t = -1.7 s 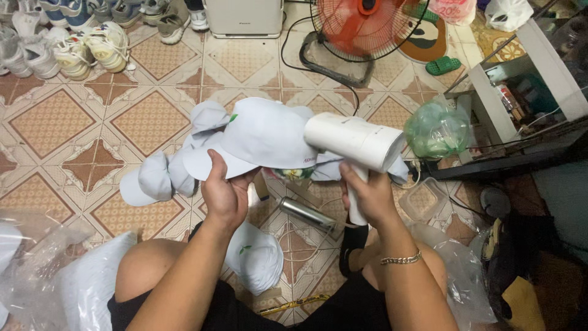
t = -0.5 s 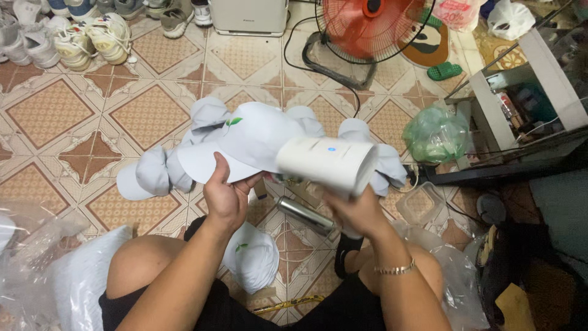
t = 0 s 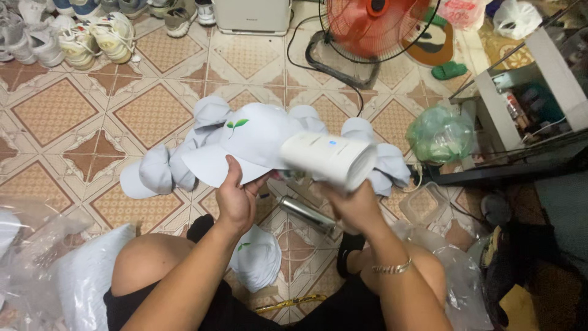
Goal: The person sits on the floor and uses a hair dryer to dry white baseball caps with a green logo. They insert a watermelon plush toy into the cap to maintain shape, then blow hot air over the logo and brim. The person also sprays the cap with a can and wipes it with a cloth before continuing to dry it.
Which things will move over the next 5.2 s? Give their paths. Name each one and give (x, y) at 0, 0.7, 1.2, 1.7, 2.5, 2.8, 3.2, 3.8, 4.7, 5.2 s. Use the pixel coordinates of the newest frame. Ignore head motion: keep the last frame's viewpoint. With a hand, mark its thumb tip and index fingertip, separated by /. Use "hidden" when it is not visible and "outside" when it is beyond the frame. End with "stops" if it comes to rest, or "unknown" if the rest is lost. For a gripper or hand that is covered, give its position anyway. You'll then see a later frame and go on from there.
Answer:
white baseball cap with green sprout logo: (252, 141) (254, 141) (247, 142) (245, 140) (248, 131) (249, 131) (247, 134) (284, 179) (278, 143) (262, 138)
white hair dryer: (331, 163) (337, 152) (320, 169) (333, 151) (339, 156) (343, 152) (339, 162) (360, 142) (359, 154) (327, 165)
watermelon plush toy: (291, 175) (293, 174) (291, 174) (290, 173) (288, 170) (287, 170) (291, 175) (303, 239) (234, 162) (231, 163)
left hand: (227, 156)/(254, 149) (233, 157)/(258, 152) (235, 157)/(262, 154) (233, 158)/(256, 152) (211, 146)/(242, 135) (213, 146)/(246, 137) (210, 143)/(245, 134) (217, 137)/(262, 135) (248, 156)/(261, 148) (250, 157)/(247, 146)
right hand: (316, 186)/(324, 173) (316, 183)/(323, 176) (312, 183)/(324, 165) (317, 182)/(323, 178) (323, 185)/(329, 182) (323, 185)/(330, 180) (326, 185)/(332, 176) (335, 168)/(323, 164) (323, 174)/(324, 174) (317, 181)/(325, 176)

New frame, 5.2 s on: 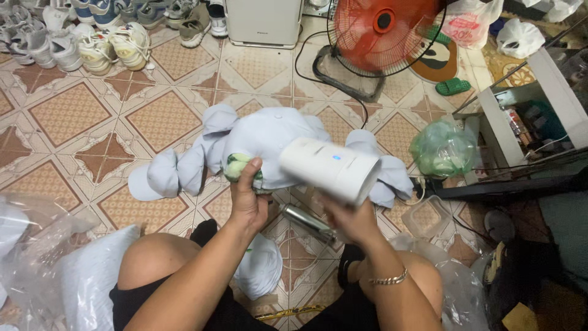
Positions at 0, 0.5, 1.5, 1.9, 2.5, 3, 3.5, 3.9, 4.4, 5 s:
white baseball cap with green sprout logo: (269, 144) (267, 144) (264, 142) (260, 141) (278, 173) (282, 158) (280, 145) (274, 150) (274, 155) (270, 154)
white hair dryer: (332, 172) (341, 163) (341, 170) (327, 183) (372, 156) (369, 174) (349, 170) (340, 168) (350, 154) (334, 172)
watermelon plush toy: (239, 167) (238, 168) (237, 173) (230, 171) (210, 138) hidden hidden hidden hidden hidden
left hand: (258, 162)/(254, 151) (260, 164)/(251, 151) (262, 172)/(250, 153) (253, 169)/(246, 151) (211, 140)/(254, 131) (247, 184)/(280, 162) (268, 174)/(270, 153) (263, 180)/(266, 155) (262, 184)/(266, 159) (257, 183)/(264, 157)
right hand: (322, 187)/(329, 182) (324, 193)/(331, 189) (324, 198)/(328, 197) (318, 204)/(324, 199) (347, 181)/(348, 179) (329, 184)/(337, 187) (324, 186)/(322, 188) (323, 185)/(328, 186) (324, 183)/(330, 185) (320, 193)/(322, 196)

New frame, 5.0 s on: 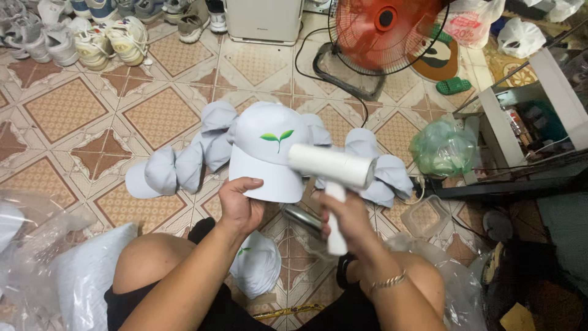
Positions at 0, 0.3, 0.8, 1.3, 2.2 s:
white baseball cap with green sprout logo: (268, 151) (265, 150) (269, 148) (265, 152) (280, 159)
white hair dryer: (333, 170) (331, 173) (343, 160) (328, 175) (340, 149)
left hand: (255, 180)/(261, 154) (253, 179)/(263, 154) (256, 181)/(263, 158) (265, 178)/(263, 161) (274, 198)/(276, 185)
right hand: (318, 191)/(321, 194) (319, 191)/(323, 194) (320, 191)/(323, 196) (317, 200)/(322, 200) (323, 180)/(329, 178)

